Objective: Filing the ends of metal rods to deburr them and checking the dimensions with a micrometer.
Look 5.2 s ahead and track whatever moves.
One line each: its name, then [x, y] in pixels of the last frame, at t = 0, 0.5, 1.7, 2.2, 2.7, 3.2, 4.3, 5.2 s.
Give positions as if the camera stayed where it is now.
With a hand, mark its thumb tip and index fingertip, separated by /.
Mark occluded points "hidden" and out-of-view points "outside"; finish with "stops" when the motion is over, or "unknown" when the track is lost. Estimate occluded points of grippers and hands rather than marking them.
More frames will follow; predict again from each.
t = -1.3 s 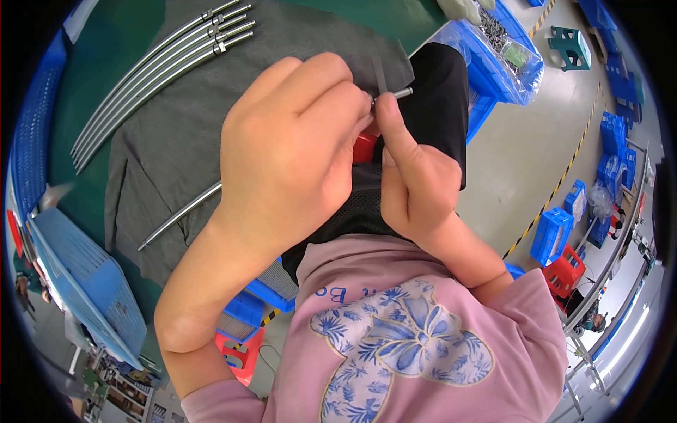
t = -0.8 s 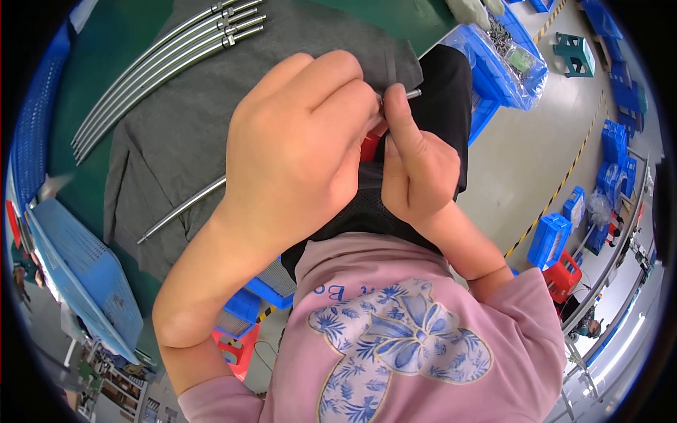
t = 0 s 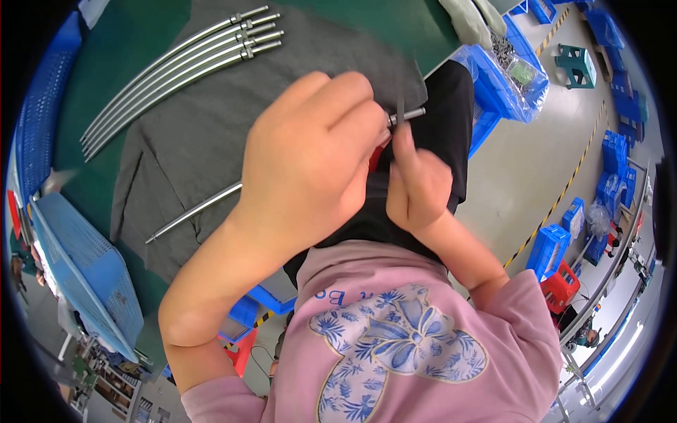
steel rod with end collars: [231, 189] [233, 187] [226, 190] [226, 189] [237, 183] [242, 183] [339, 130] [268, 165]
thin flat metal file: [400, 108] [403, 113] [425, 112] [389, 110] [404, 105] [432, 99] [556, 66] outside
left hand: [369, 131]/[368, 130] [371, 132]/[367, 131] [360, 126]/[370, 118] [364, 127]/[372, 119] [370, 127]/[370, 126] [374, 127]/[373, 122] [459, 117]/[459, 100] [377, 161]/[371, 162]
right hand: [394, 160]/[388, 122] [390, 155]/[388, 120] [419, 168]/[428, 117] [422, 185]/[408, 132] [433, 182]/[413, 130] [427, 156]/[429, 101] [502, 77]/[500, 88] outside

